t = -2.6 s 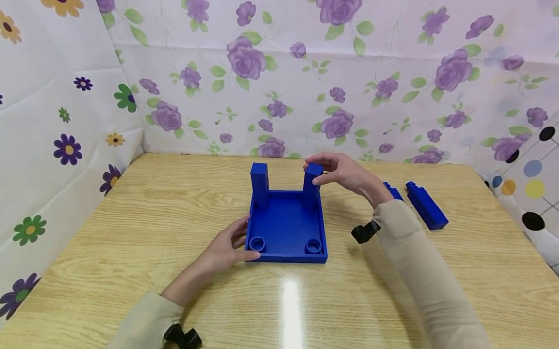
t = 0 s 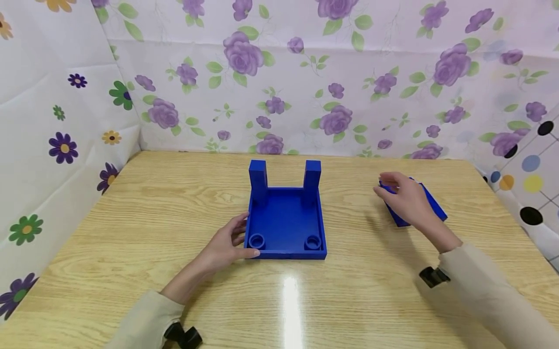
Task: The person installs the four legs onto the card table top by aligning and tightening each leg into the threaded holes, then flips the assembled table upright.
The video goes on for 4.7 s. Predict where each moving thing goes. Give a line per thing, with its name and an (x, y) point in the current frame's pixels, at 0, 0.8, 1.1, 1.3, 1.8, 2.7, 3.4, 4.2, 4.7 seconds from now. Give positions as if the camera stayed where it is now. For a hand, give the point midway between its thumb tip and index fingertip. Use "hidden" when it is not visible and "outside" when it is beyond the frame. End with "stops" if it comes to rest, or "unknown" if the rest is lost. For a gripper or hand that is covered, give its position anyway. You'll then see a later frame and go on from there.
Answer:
blue plastic table leg: (395, 207) (396, 204) (396, 203) (396, 202) (398, 194) (374, 183) (320, 197) (253, 215) (247, 227)
right hand: (372, 180) (394, 205) (393, 210) (392, 211) (399, 200) (382, 170) (323, 172) (247, 198) (241, 213)

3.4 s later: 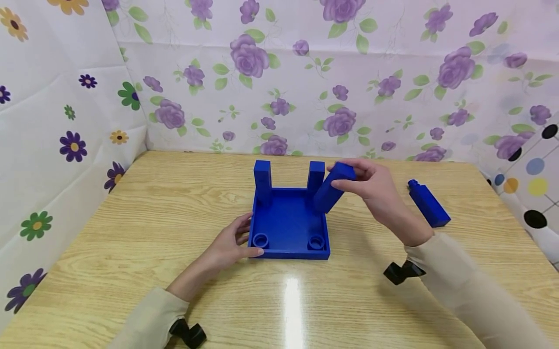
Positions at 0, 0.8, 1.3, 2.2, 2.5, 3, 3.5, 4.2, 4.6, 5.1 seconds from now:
blue plastic table leg: (332, 189) (263, 210) (257, 223) stops
right hand: (328, 172) (252, 197) (246, 212) (253, 212) (252, 215) (250, 217) (248, 210) (250, 211) stops

